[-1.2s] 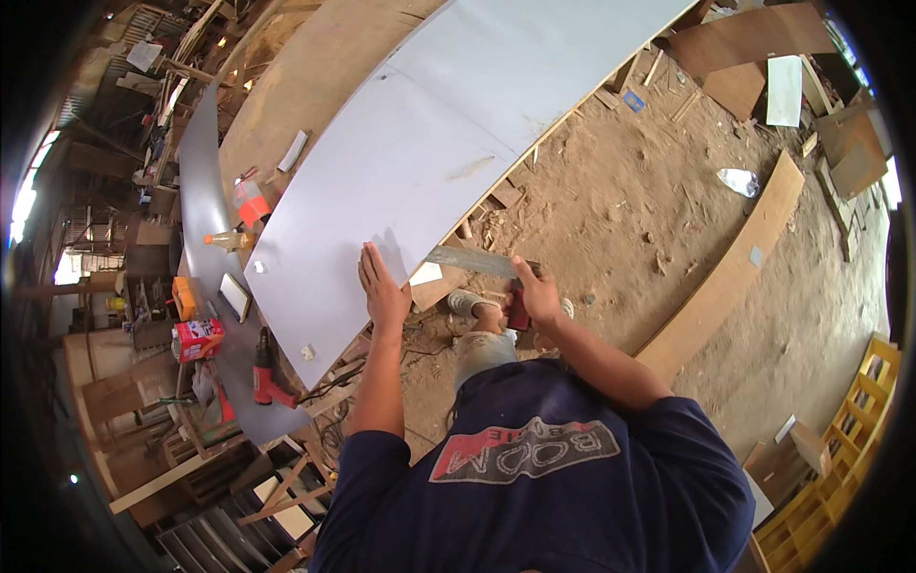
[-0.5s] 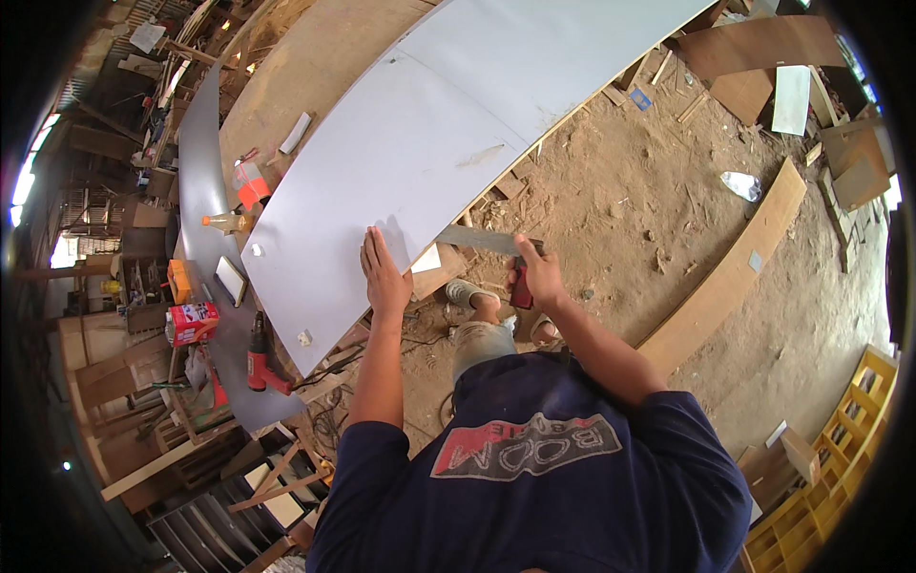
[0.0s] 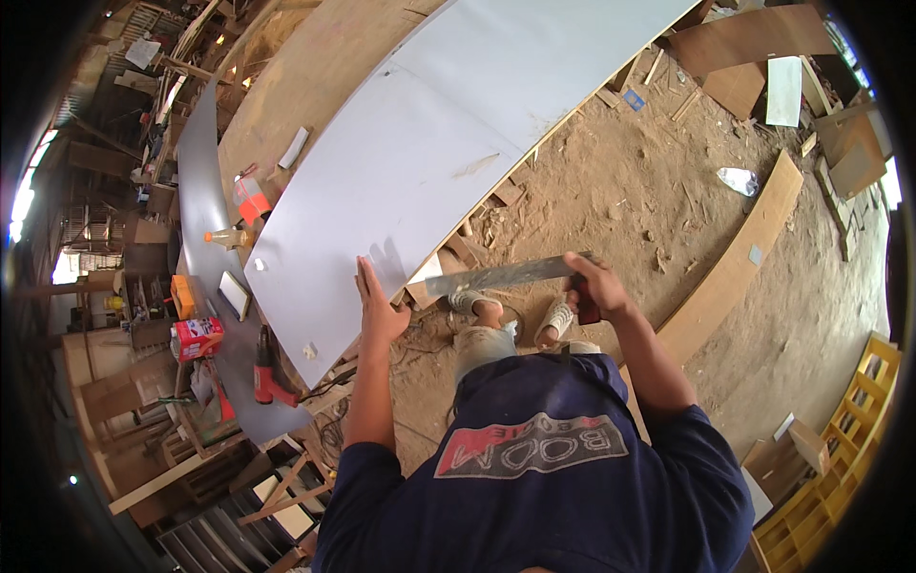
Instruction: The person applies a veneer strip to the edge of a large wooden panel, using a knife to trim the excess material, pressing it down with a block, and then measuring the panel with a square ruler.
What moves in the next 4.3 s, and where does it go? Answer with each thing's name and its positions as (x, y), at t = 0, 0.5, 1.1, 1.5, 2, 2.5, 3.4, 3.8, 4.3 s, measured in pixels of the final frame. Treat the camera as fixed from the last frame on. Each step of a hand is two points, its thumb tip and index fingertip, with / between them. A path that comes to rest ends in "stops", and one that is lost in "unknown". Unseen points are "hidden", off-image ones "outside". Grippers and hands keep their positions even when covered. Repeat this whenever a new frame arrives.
steel square ruler with red handle: (518, 274) (543, 253) (590, 251) (564, 276) (530, 281) (520, 272) (487, 237) (454, 269) (463, 265)
left hand: (401, 300)/(364, 258) (440, 293)/(433, 295) (439, 245)/(420, 223) (429, 240)/(414, 221) (436, 245)/(418, 215) (433, 241)/(417, 213) (417, 248)/(396, 221) (407, 254)/(391, 232) (399, 253)/(386, 235)
right hand: (565, 258)/(563, 274) (628, 238)/(615, 285) (614, 283)/(615, 286) (580, 341)/(594, 291) (574, 337)/(560, 287) (560, 313)/(537, 269) (500, 259)/(491, 218) (479, 295)/(459, 259) (489, 286)/(468, 248)

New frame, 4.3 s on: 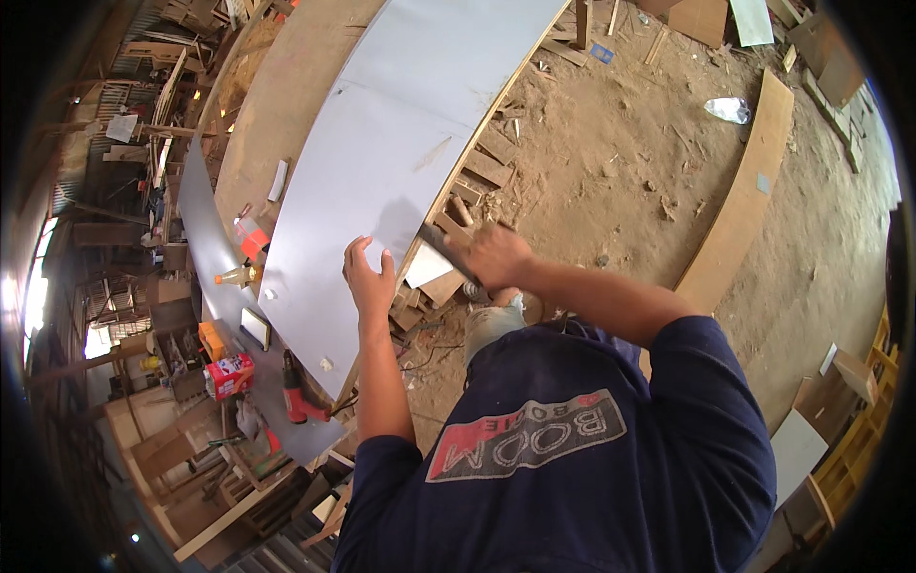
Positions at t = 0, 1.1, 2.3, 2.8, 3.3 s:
steel square ruler with red handle: (447, 251) (459, 198) (463, 174) (458, 176) (504, 149)
right hand: (476, 266)/(448, 234) (459, 209)/(487, 201) (453, 182)/(478, 172) (445, 183)/(470, 171) (501, 176)/(525, 169)

